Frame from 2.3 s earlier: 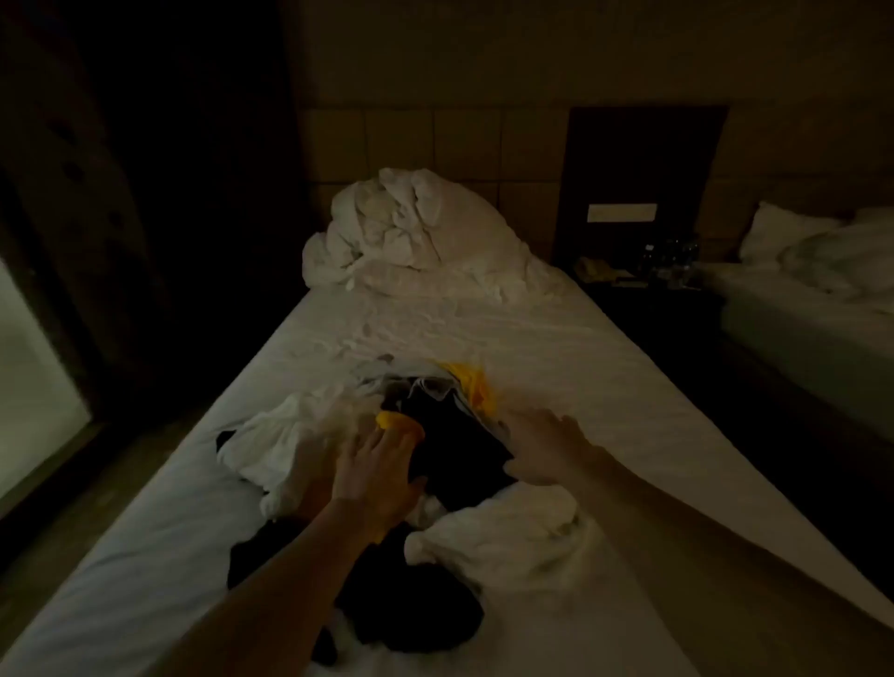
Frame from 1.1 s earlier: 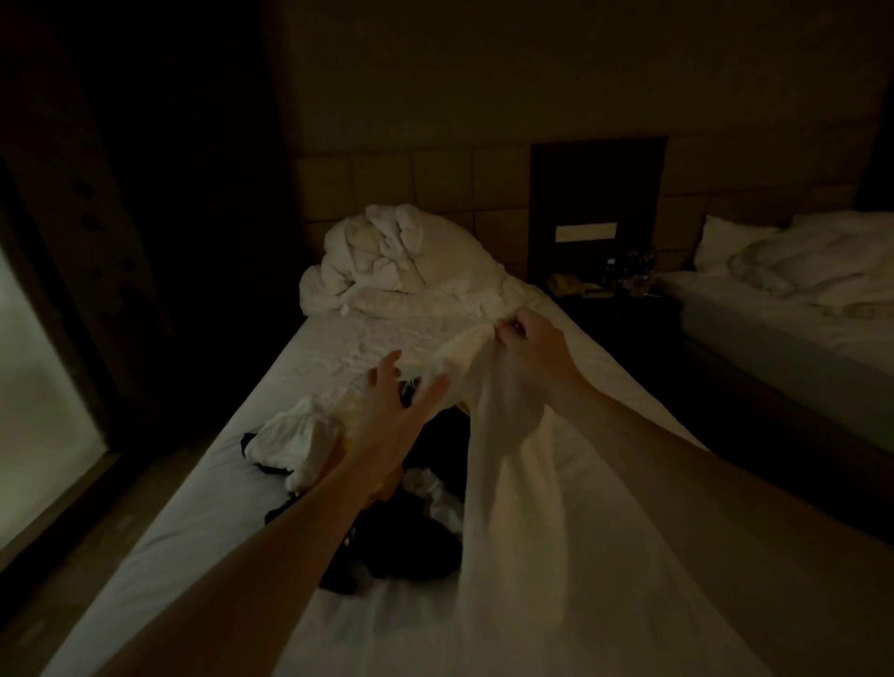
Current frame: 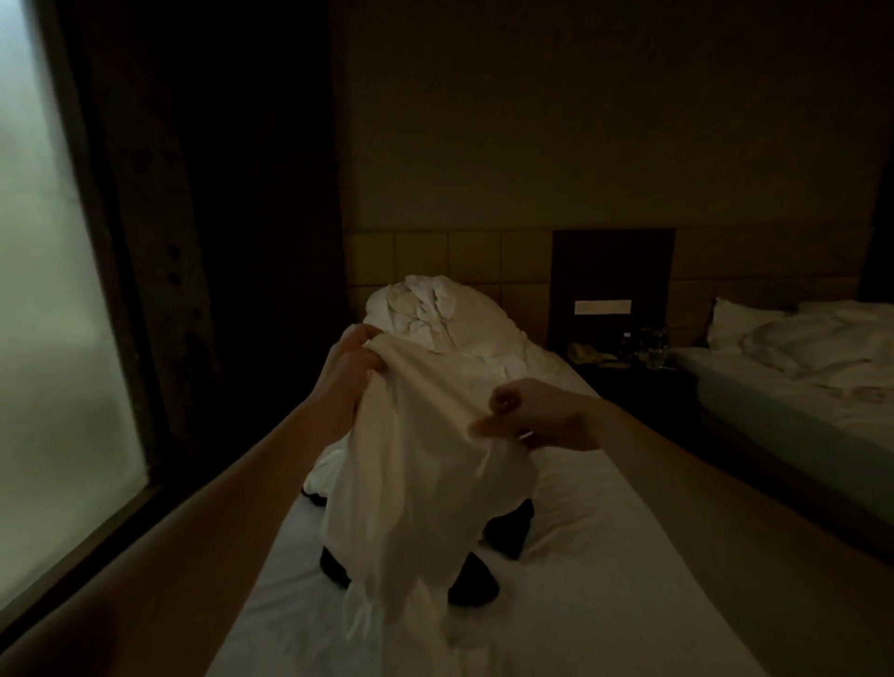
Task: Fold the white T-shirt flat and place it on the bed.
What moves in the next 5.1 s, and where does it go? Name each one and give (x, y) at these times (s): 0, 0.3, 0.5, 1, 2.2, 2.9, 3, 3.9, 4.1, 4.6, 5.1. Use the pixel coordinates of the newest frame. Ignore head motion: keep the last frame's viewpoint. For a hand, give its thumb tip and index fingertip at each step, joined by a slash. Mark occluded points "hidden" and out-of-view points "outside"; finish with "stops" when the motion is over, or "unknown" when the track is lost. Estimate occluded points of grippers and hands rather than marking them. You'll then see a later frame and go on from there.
white T-shirt with small black logo: (419, 482) (439, 521) (463, 543) (474, 529) (494, 555) (500, 500) (491, 499) (493, 548) (480, 539) (504, 552) (506, 531)
left hand: (384, 365)/(395, 348) (430, 394)/(458, 385) (427, 397)/(450, 398) (449, 461)/(430, 435) (464, 481)/(446, 430) (415, 383)/(412, 400) (424, 379)/(415, 401) (421, 471)/(415, 460) (425, 399)/(428, 402) (470, 456)/(457, 434) (416, 460)/(427, 454)
right hand: (469, 432)/(485, 421) (475, 435)/(477, 426) (486, 393)/(464, 403) (544, 392)/(513, 402) (516, 411)/(499, 405) (560, 390)/(580, 404) (555, 414)/(584, 416) (532, 391)/(522, 398) (543, 416)/(548, 425) (486, 395)/(480, 383) (555, 369)/(553, 363)

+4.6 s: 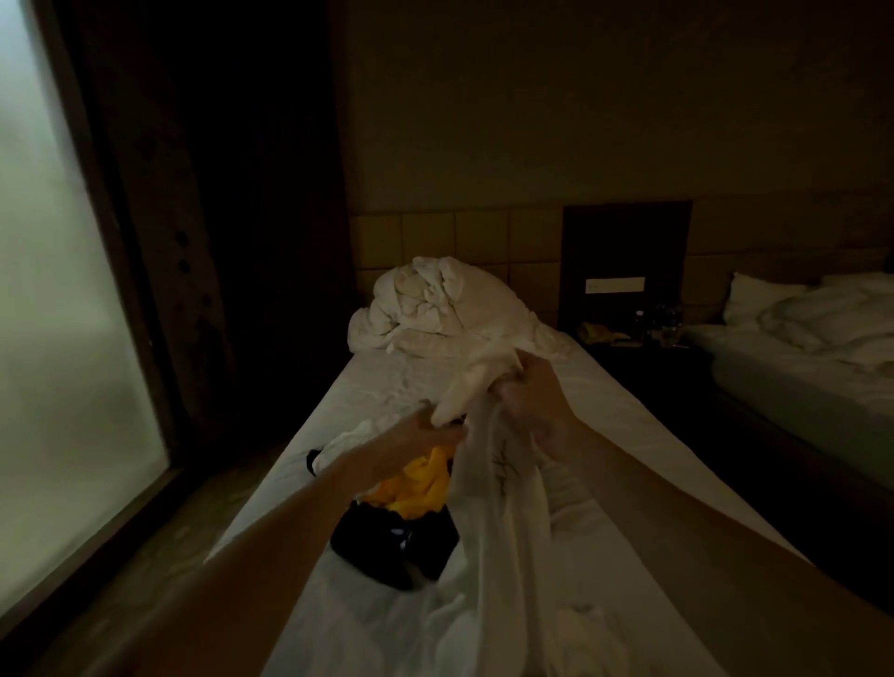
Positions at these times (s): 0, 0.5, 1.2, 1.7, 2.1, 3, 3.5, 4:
white T-shirt with small black logo: (506, 530) (508, 510) (489, 526) (486, 460) (491, 453) (498, 563) (493, 647) (499, 656)
left hand: (471, 436)/(459, 414) (418, 440)/(429, 435) (443, 484)/(410, 435) (385, 351)/(376, 360) (309, 214)/(294, 251) (453, 416)/(410, 412) (459, 489)/(437, 484) (374, 553)/(343, 531)
right hand: (487, 374)/(480, 362) (558, 347)/(556, 340) (502, 373)/(504, 375) (568, 303)/(581, 319) (645, 173)/(665, 226) (566, 393)/(576, 406) (551, 509)/(562, 508) (605, 548)/(614, 527)

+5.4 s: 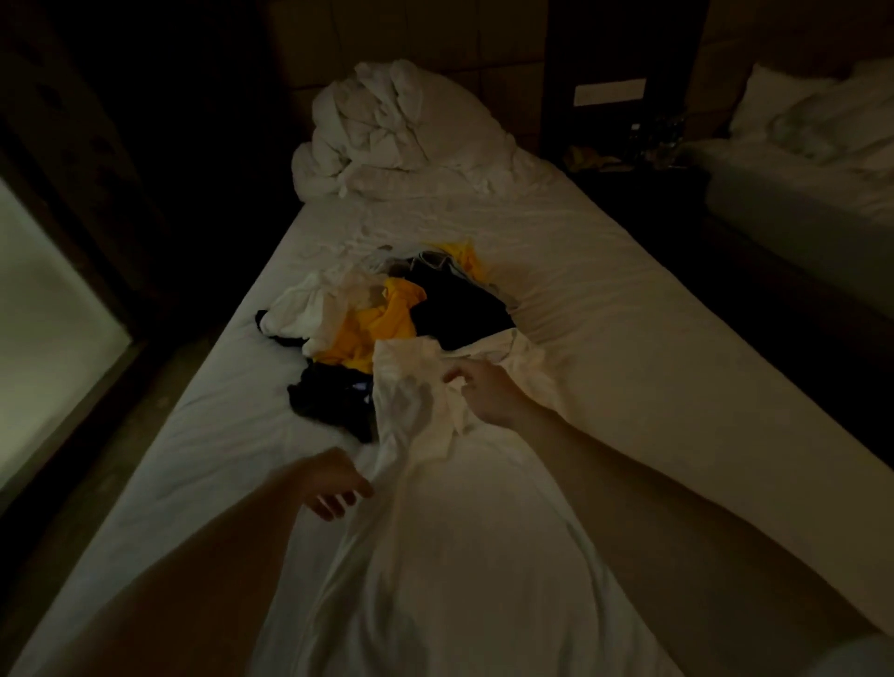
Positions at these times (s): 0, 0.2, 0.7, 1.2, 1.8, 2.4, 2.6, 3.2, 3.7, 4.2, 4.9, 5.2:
white T-shirt with small black logo: (468, 516) (480, 538) (477, 544) (479, 559) (470, 528) (468, 460) (471, 431) (471, 418) (473, 420) (435, 398) (302, 549) (333, 568)
left hand: (370, 498)/(355, 499) (382, 566)/(357, 556) (367, 670)/(325, 599) outside outside/(433, 662) (365, 474)/(394, 478) (396, 428)/(411, 436) (383, 354)/(368, 350) (404, 350)/(389, 360) (306, 329)/(318, 354) (176, 475)/(180, 502) (225, 468)/(208, 499)
right hand: (467, 388)/(445, 381) (543, 450)/(523, 432) (612, 660)/(642, 611) (555, 626)/(538, 624) outside/(520, 676) (542, 500)/(547, 487) (531, 408)/(550, 407) (501, 324)/(522, 332) (493, 341)/(519, 339) (477, 328)/(504, 319) (333, 478)/(395, 455) (364, 459)/(416, 434)

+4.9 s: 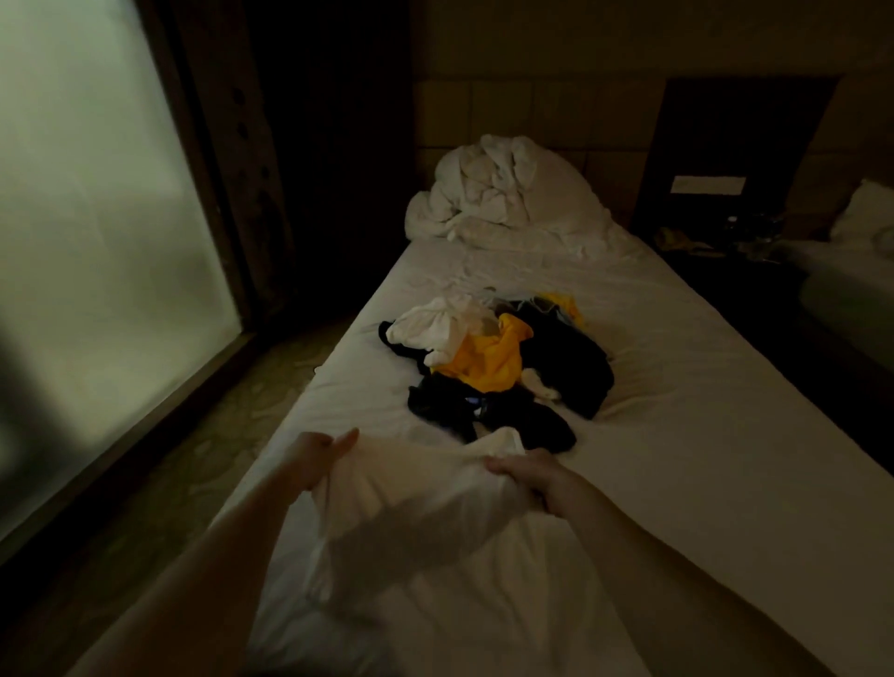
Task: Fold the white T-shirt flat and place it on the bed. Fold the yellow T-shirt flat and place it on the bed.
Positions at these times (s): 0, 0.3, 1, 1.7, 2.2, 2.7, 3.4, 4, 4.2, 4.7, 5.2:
white T-shirt with small black logo: (426, 516) (434, 548) (446, 487) stops
yellow T-shirt: (486, 356) (486, 356) (486, 356) (490, 354) (553, 318) (597, 378) (616, 361) (608, 369) (618, 344) (686, 347) (843, 303)
left hand: (358, 426)/(349, 450) (368, 437)/(351, 459) (445, 404)/(430, 380) (470, 371)/(469, 348) (519, 318)/(506, 299) (585, 303)/(621, 255) (589, 230)/(595, 244) (569, 277)/(576, 255) (552, 207)/(549, 218) (579, 73)/(546, 101) outside
right hand: (477, 457)/(513, 457) (481, 456)/(521, 448) (518, 400)/(538, 388) (502, 359)/(516, 345) (588, 315)/(579, 303) (642, 270)/(630, 291) (722, 246)/(744, 259) (746, 269)/(778, 286) (804, 241)/(795, 247) outside outside

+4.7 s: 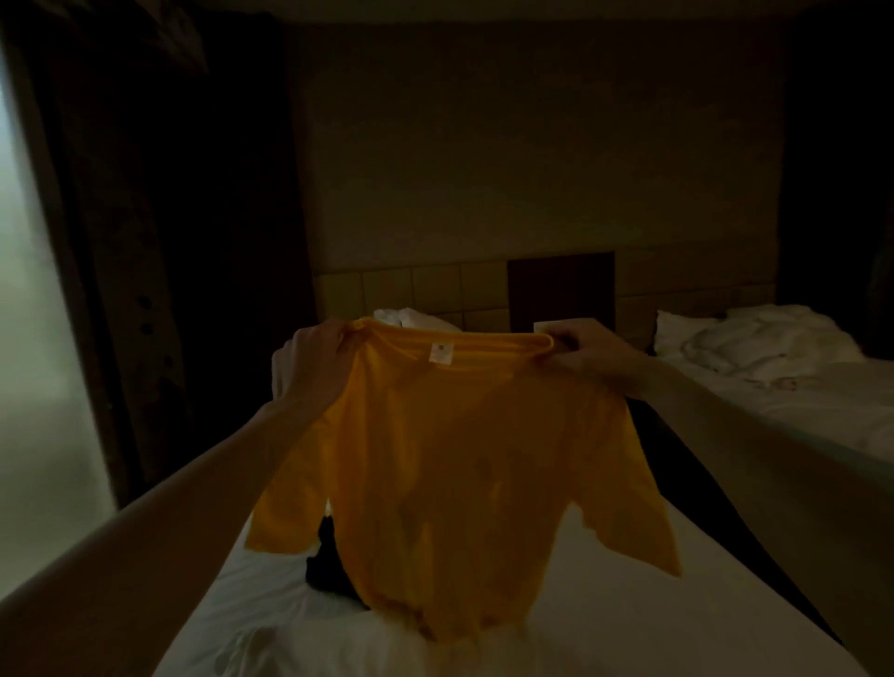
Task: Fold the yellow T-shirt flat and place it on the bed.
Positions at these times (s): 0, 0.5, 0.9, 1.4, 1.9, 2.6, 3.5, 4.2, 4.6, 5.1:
yellow T-shirt: (454, 475) (487, 439) (483, 464) (505, 593) (506, 632) (508, 635) (518, 637) outside outside outside
left hand: (360, 324)/(349, 336) (346, 229)/(356, 224) (390, 287)/(376, 288) (436, 486)/(427, 497) (426, 511)/(415, 520) (381, 534)/(370, 532) (459, 584)/(455, 583) (439, 634)/(426, 605) outside outside
right hand: (536, 353)/(526, 348) (604, 213)/(597, 225) (559, 277)/(573, 293) (527, 472)/(528, 478) (531, 526)/(538, 518) (584, 556)/(615, 553) (536, 557)/(553, 554) (522, 587)/(522, 590) outside outside

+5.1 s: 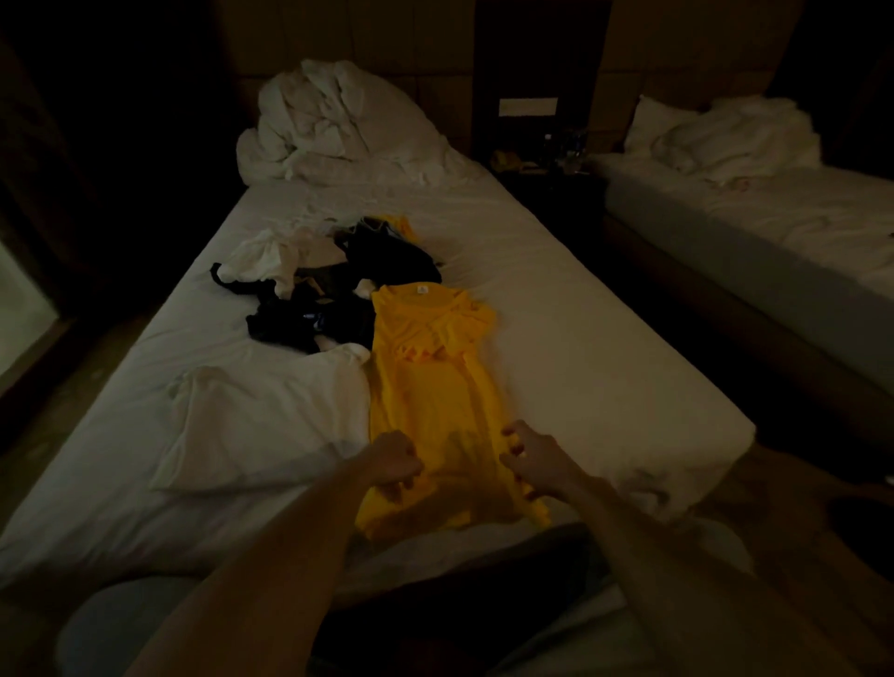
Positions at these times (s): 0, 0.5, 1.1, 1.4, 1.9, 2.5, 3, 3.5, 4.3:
yellow T-shirt: (440, 412) (435, 406) (434, 401) (431, 364) (430, 325) (431, 352) (434, 317) (441, 286) (469, 335)
left hand: (421, 468)/(412, 476) (381, 489)/(399, 488) (407, 466)/(404, 475) (383, 394)/(387, 391) (369, 283)/(376, 291) (384, 297)/(374, 296) (381, 276)/(381, 277) (356, 253)/(364, 253) (426, 319)/(437, 314)
right hand: (499, 452)/(503, 434) (536, 494)/(481, 472) (496, 470)/(481, 458) (489, 396)/(491, 391) (481, 274)/(486, 296) (457, 299)/(471, 297) (472, 250)/(468, 251) (480, 212)/(472, 207) (469, 200)/(455, 200)

